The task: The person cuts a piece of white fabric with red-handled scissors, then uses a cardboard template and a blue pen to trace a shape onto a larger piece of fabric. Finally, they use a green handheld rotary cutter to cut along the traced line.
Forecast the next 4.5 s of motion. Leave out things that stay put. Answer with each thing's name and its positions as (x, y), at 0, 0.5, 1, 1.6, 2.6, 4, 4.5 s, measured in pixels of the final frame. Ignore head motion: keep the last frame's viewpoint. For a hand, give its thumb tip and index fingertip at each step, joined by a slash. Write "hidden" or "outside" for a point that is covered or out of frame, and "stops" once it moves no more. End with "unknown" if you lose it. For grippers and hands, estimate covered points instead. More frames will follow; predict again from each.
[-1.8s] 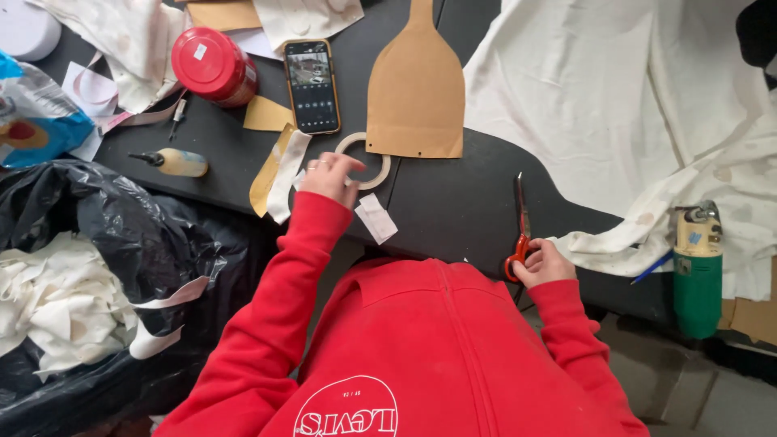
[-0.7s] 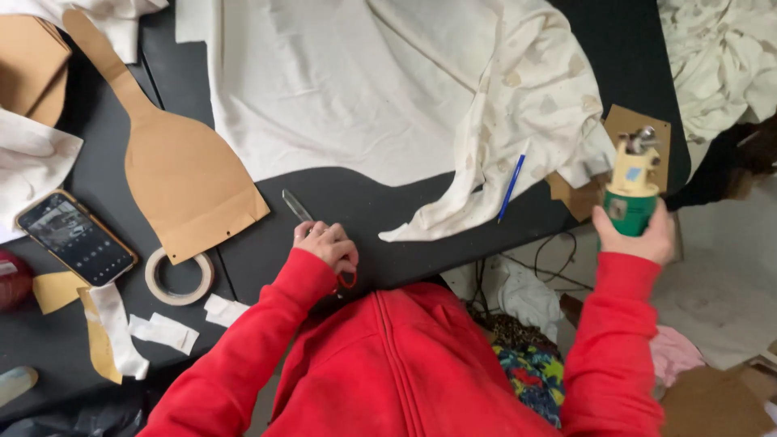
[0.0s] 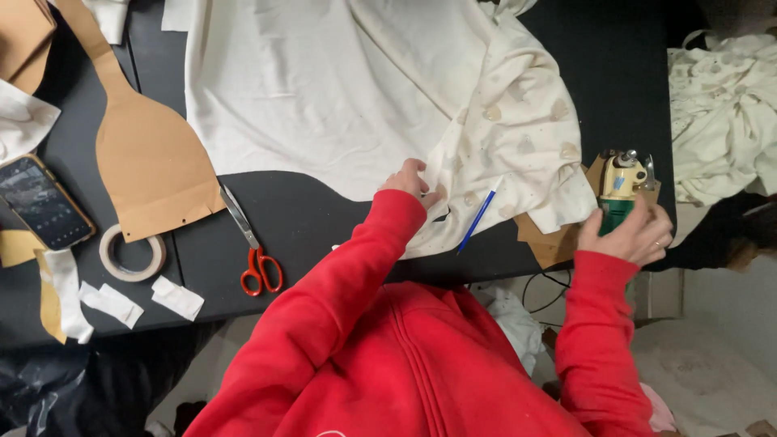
green handheld rotary cutter: (623, 197) (604, 216) stops
blue pen: (480, 215) (484, 217) (445, 238) (547, 162) (771, 113) (496, 144) (563, 193)
large white printed fabric: (388, 103) (384, 75) (380, 93) (373, 86) outside (311, 98) (233, 120)
left hand: (442, 188)/(424, 167) (390, 176)/(389, 169) (326, 168)/(330, 165) (319, 265)/(330, 264) outside (100, 110)/(124, 90) outside
right hand: (591, 210)/(627, 203) (474, 238)/(484, 234) (444, 253)/(443, 234) (548, 169)/(535, 162) (624, 106)/(673, 102) (472, 102)/(486, 97) (522, 163)/(530, 152)

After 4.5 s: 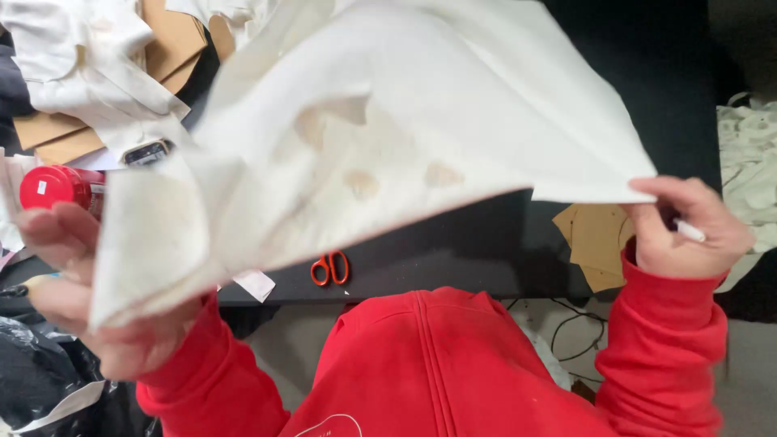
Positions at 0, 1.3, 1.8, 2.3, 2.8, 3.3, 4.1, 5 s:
blue pen: (682, 227) (589, 195) (693, 204) (674, 178) (623, 221) (577, 258) (679, 319) (589, 186)
large white printed fabric: (376, 140) (404, 155) (376, 102) (464, 145) (457, 148) (462, 157) (465, 177) (455, 161)
left hand: (139, 302)/(121, 289) (315, 130)/(313, 128) (109, 106)/(131, 84) (398, 270)/(403, 264) (372, 266)/(399, 259) (379, 262)/(375, 259) (374, 323)/(384, 295) (373, 183)/(367, 178)
right hand: (639, 195)/(651, 184) (554, 193)/(556, 188) (719, 158)/(710, 157) (660, 162)/(654, 161) (495, 227)/(481, 219) (563, 258)/(561, 253) (641, 316)/(627, 308) (557, 190)/(561, 180)

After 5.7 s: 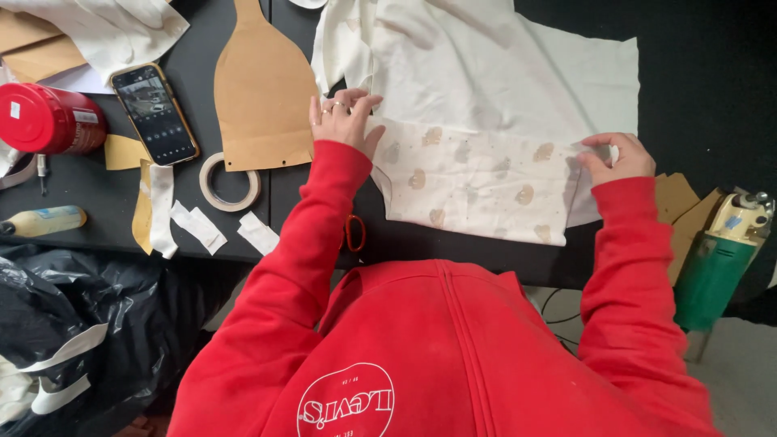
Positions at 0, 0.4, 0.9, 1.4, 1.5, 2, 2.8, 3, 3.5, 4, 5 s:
blue pen: (612, 155) (605, 228) (563, 224) (554, 227) (559, 229) (560, 211) (542, 192) (537, 195) (534, 195) (533, 187) (441, 216)
large white printed fabric: (480, 121) (488, 120) (465, 127) (467, 122) (472, 121) (468, 114) (436, 105) (436, 105) (436, 105) (436, 105) (478, 113)
small tapered cardboard template: (124, 152) (124, 152) (124, 152) (124, 152) (124, 152) (124, 152) (124, 152) (124, 152) (111, 152) (378, 202) (439, 166)
left hand: (380, 131)/(378, 113) (368, 169)/(360, 168) (349, 194)/(339, 203) (473, 214)/(481, 176) (475, 217)/(484, 169) (422, 215)/(410, 168) (124, 167)/(89, 173) (126, 164)/(107, 168) (109, 155)/(96, 162) (361, 183)/(348, 167) (379, 128)/(385, 117)
right hand: (580, 156)/(589, 145) (577, 224)/(576, 217) (549, 225)/(543, 223) (543, 232)/(543, 231) (545, 233)/(545, 232) (543, 207)/(540, 206) (552, 167)/(531, 186) (543, 166)/(527, 185) (526, 173)/(517, 184) (523, 175)/(519, 187) (440, 214)/(434, 209)

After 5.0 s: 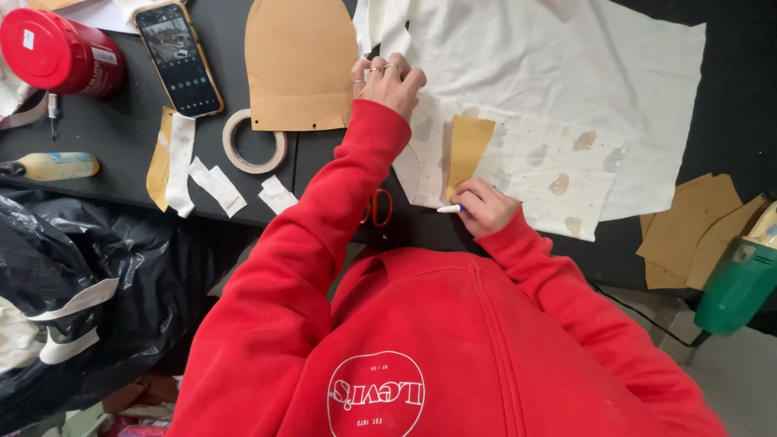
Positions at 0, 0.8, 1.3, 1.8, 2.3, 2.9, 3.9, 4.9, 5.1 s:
blue pen: (461, 208) (466, 211) (468, 211) (522, 204) (619, 212) (633, 241) (622, 235) (473, 137) (475, 138)
large white printed fabric: (534, 103) (534, 98) (534, 98) (534, 98) (534, 102) (533, 118) (531, 132) (519, 113) (521, 115)
small tapered cardboard template: (467, 153) (454, 151) (455, 148) (444, 154) (444, 154) (444, 154) (444, 154) (445, 184) (445, 183)
left hand: (407, 101)/(417, 90) (439, 148)/(451, 143) (441, 153)/(452, 146) (410, 175)/(407, 164) (419, 179)/(407, 164) (416, 198)/(410, 197) (420, 212)/(399, 214) (402, 137)/(387, 125) (393, 134)/(388, 127)
right hand: (460, 205)/(456, 200) (448, 206)/(439, 197) (445, 199)/(443, 195) (507, 192)/(510, 183) (584, 207)/(601, 205) (599, 228)/(609, 227) (584, 233)/(593, 226) (460, 162)/(470, 152) (462, 155)/(470, 150)

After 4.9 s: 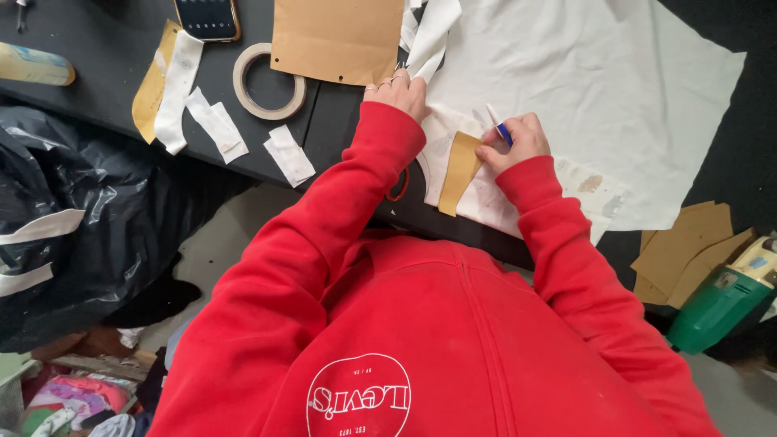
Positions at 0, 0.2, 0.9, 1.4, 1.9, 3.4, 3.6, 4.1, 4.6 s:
blue pen: (501, 129) (503, 130) (520, 123) (507, 103) (507, 83) (505, 136) (527, 143) (546, 152) (597, 162)
small tapered cardboard template: (460, 171) (460, 170) (467, 154) (463, 145) (468, 142) (459, 165) (477, 177) (491, 183) (490, 178)
left hand: (426, 111)/(414, 94) (418, 104)/(415, 96) (455, 206)/(465, 180) (446, 184)/(466, 157) (447, 179)/(468, 146) (438, 192)/(463, 148) (439, 205)/(462, 154) (474, 205)/(494, 182) (476, 196)/(504, 173)
right hand: (480, 152)/(494, 144) (484, 145)/(494, 142) (499, 126)/(506, 120) (492, 104)/(492, 102) (490, 96)/(490, 95) (485, 149)/(487, 145) (504, 157)/(508, 158) (514, 164)/(521, 164) (581, 159)/(565, 162)

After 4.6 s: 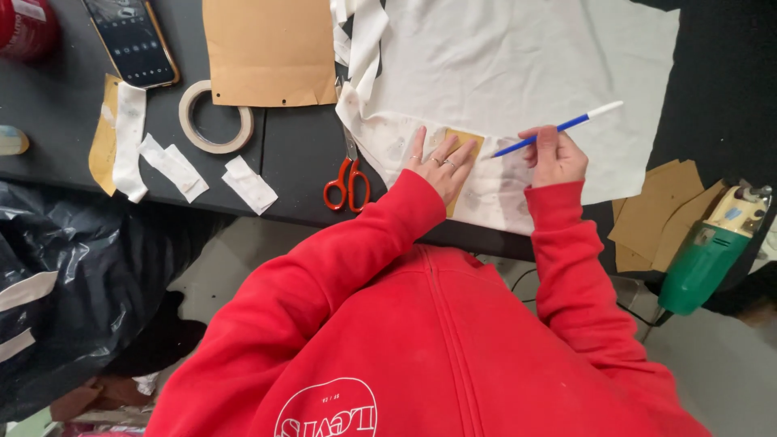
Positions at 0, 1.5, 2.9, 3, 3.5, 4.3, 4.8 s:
green handheld rotary cutter: (713, 249) (685, 216) (393, 262) (391, 260) (391, 257) (388, 255) (385, 254)
blue pen: (556, 129) (600, 198) stops
small tapered cardboard template: (460, 164) (249, 95) (266, 121) stops
left hand: (448, 185)/(471, 156) (229, 130)/(226, 113) (390, 197)/(385, 194) (390, 197)/(385, 193) (383, 193)/(392, 183) (389, 198)/(384, 194) (392, 200)/(386, 197)
right hand: (542, 128)/(527, 134) (643, 234)/(694, 237) (397, 275)/(414, 255) (396, 274)/(414, 254) (394, 270)/(411, 254) stops

